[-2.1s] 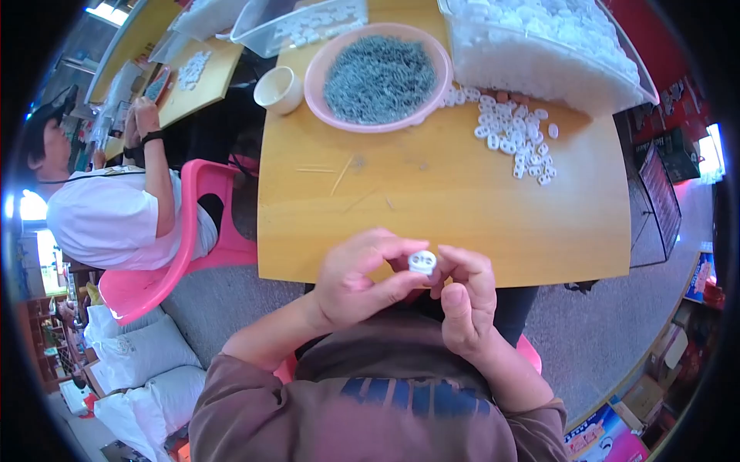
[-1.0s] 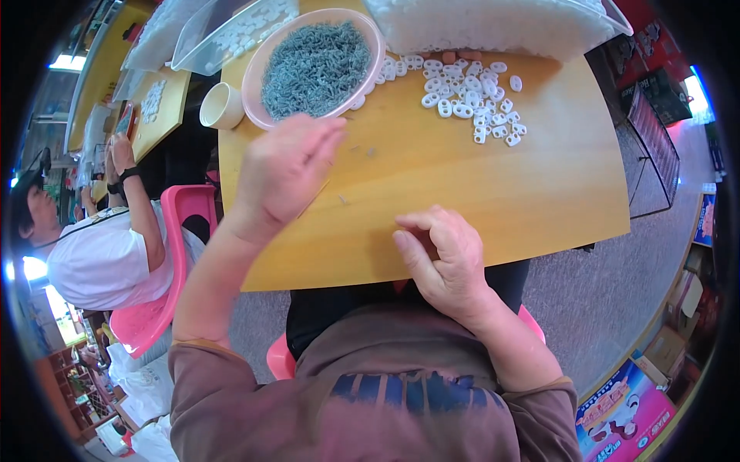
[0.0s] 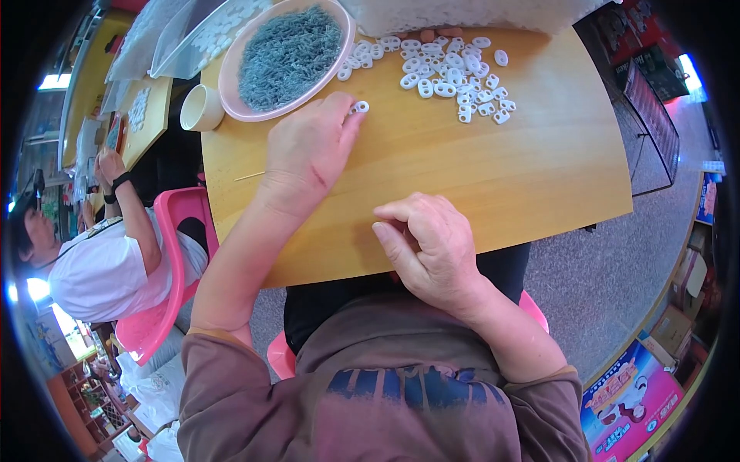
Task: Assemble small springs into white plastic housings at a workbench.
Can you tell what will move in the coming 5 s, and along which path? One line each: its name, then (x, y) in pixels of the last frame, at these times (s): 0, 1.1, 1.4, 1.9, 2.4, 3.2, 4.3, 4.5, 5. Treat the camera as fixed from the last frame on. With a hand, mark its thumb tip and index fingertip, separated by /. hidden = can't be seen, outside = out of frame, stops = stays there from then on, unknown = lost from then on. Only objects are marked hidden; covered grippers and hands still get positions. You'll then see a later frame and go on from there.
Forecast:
white oval plastic housing: (361, 106) (408, 209) (426, 196) (431, 177) (421, 182) (398, 223) hidden hidden hidden
small metal spring: (349, 140) (349, 140) (349, 140) (349, 140) (359, 142) hidden (404, 208) (409, 207) (404, 212)
left hand: (362, 115)/(348, 113) (403, 214)/(400, 202) (383, 224)/(382, 213) (343, 164)/(340, 141) (351, 149)/(346, 143) (380, 197)/(388, 199) (386, 212)/(387, 206) (394, 213)/(391, 205) (379, 215)/(395, 204)
right hand: (386, 226)/(387, 214) (430, 213)/(416, 191) (438, 195)/(431, 177) (436, 185)/(437, 170) (425, 189)/(430, 177) (410, 222)/(397, 195) (413, 215)/(414, 206) (418, 214)/(420, 206) (410, 214)/(413, 211)

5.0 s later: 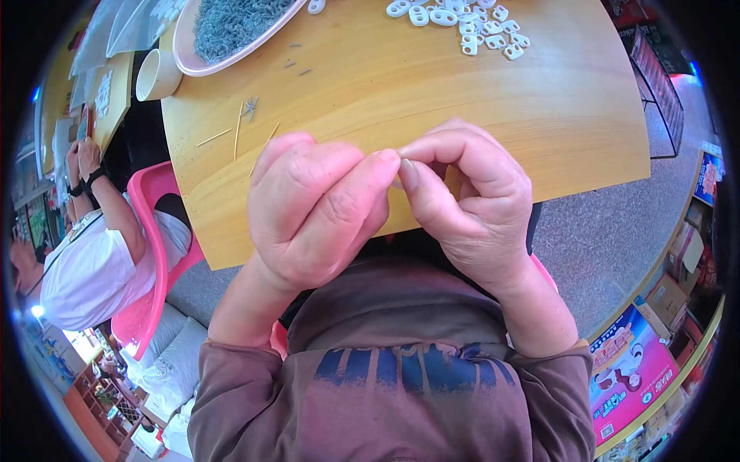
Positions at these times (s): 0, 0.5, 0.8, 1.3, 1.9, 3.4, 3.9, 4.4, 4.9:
white oval plastic housing: hidden hidden (396, 191) hidden hidden (427, 103) (427, 109) (471, 97) (497, 73)
small metal spring: (399, 163) (391, 169) (386, 173) (387, 182) (374, 175) hidden hidden hidden (399, 170)
left hand: (366, 169)/(388, 153) (373, 177)/(374, 179) (372, 174)/(368, 167) (366, 169)/(378, 173) (350, 156)/(357, 169) (273, 89)/(267, 86) (301, 124)/(281, 87) (373, 170)/(351, 110) (396, 192)/(386, 133)
right hand: (408, 166)/(411, 161) (401, 181)/(403, 174) (406, 182)/(396, 161) (408, 187)/(405, 170) (396, 175)/(387, 163) (447, 81)/(425, 86) (448, 91)/(424, 91) (488, 89)/(465, 79) (525, 71)/(502, 53)

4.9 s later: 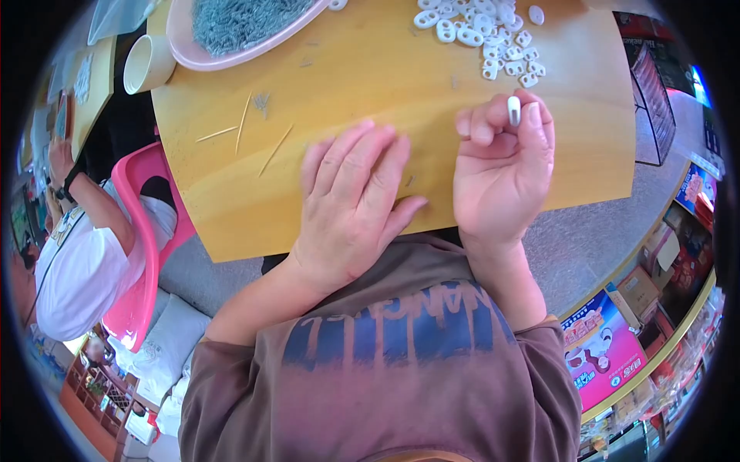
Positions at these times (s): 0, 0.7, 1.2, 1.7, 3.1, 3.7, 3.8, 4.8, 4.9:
white oval plastic housing: (513, 111) (508, 133) (504, 134) (457, 148) (417, 213) hidden hidden hidden hidden
small metal spring: (409, 181) hidden hidden hidden (352, 166) (393, 168) (437, 165) (537, 139) (538, 140)
left hand: (403, 198)/(401, 148) (392, 179)/(407, 163) (382, 184)/(393, 169) (394, 173)/(394, 170) (341, 177)/(338, 165) (365, 166)/(363, 158) (414, 169)/(417, 161) (488, 77)/(474, 61) (485, 79)/(478, 65)
right hand: (539, 113)/(523, 94) (532, 133)/(516, 117) (533, 132)/(516, 118) (482, 136)/(464, 127) (483, 120)/(359, 159) (474, 166)/(457, 158) (457, 167)/(441, 163) (558, 140)/(543, 140) (557, 143)/(543, 141)

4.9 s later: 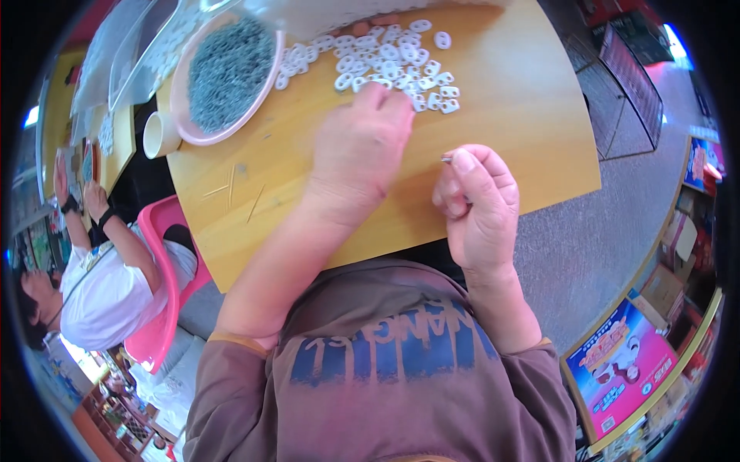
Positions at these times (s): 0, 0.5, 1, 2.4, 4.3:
small metal spring: (446, 159) (450, 160) (433, 164) (357, 209) (365, 212)
white two-hole plastic plunger: hidden hidden (309, 183) (347, 205) (354, 211)
left hand: (404, 118)/(397, 108) (344, 115)/(332, 110) (302, 191)/(305, 183) (335, 210)/(335, 201) (343, 221)/(344, 212)
right hand: (466, 156)/(453, 159) (469, 159)/(457, 161) (450, 163)/(441, 165) (377, 200)/(370, 199) (381, 213)/(374, 212)

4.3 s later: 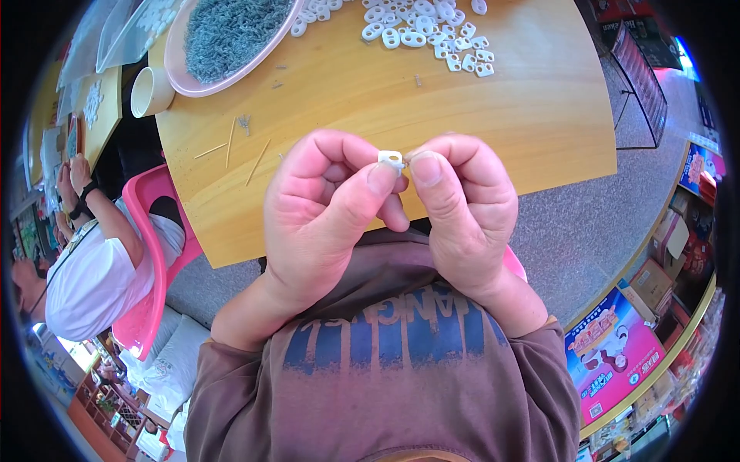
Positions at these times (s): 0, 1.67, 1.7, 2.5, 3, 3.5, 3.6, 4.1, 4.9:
small metal spring: (407, 162) (400, 167) (400, 168) (403, 166) (407, 166) (404, 176) (405, 178) (396, 181) (398, 183)
white two-hole plastic plunger: (391, 161) (394, 175) (394, 175) (398, 172) (367, 168) (388, 179) stops
left hand: (379, 170)/(378, 162) (373, 178)/(375, 157) (373, 179)/(374, 157) (383, 176)/(385, 149) (353, 173)/(353, 152) (375, 185)/(373, 158) (374, 186)/(372, 159) (377, 189)/(374, 163) (371, 192)/(371, 171)
right hand: (428, 163)/(416, 163) (436, 164)/(416, 160) (435, 165)/(416, 161) (426, 163)/(410, 163) (438, 159)/(420, 162) (440, 178)/(419, 176) (439, 179)/(418, 176) (415, 181)/(409, 178) (402, 189)/(401, 181)

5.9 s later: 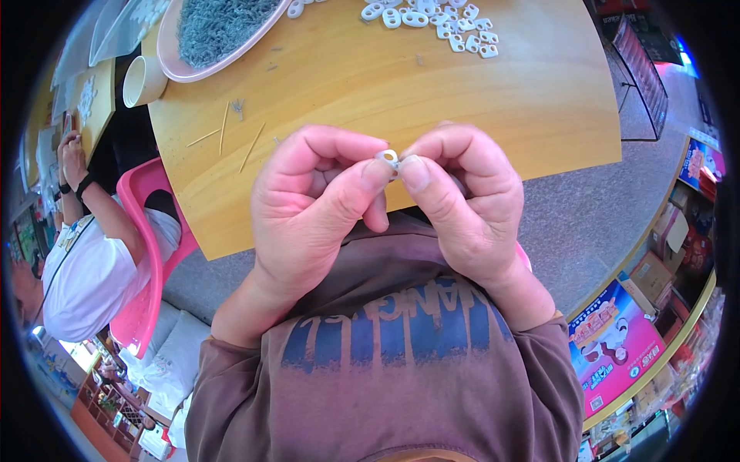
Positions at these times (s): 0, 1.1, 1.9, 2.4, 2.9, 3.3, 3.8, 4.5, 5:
white oval plastic housing: hidden (322, 167) (357, 286) (380, 272) (360, 221) (360, 208) (373, 209) (371, 209) (366, 215)
small metal spring: (398, 164) (248, 156) (311, 284) (323, 277) (324, 233) (333, 217) (350, 217) (349, 213) hidden
white two-hole plastic plunger: (388, 162) (237, 162) (294, 285) (306, 277) (305, 233) (316, 218) (334, 218) (335, 218) (344, 219)
left hand: (371, 171)/(371, 147) (223, 167)/(227, 149) (275, 284)/(273, 262) (283, 276)/(283, 246) (285, 231)/(291, 200) (297, 217)/(297, 189) (309, 214)/(312, 189) (318, 221)/(320, 193) (324, 233)/(331, 196)
right hand: (412, 167)/(414, 163) (322, 117)/(307, 145) (367, 310)/(336, 234) (402, 289)/(349, 216) (375, 242)/(341, 178) (370, 228)/(342, 166) (385, 226)/(352, 167) (373, 229)/(353, 166) (376, 235)/(347, 173)

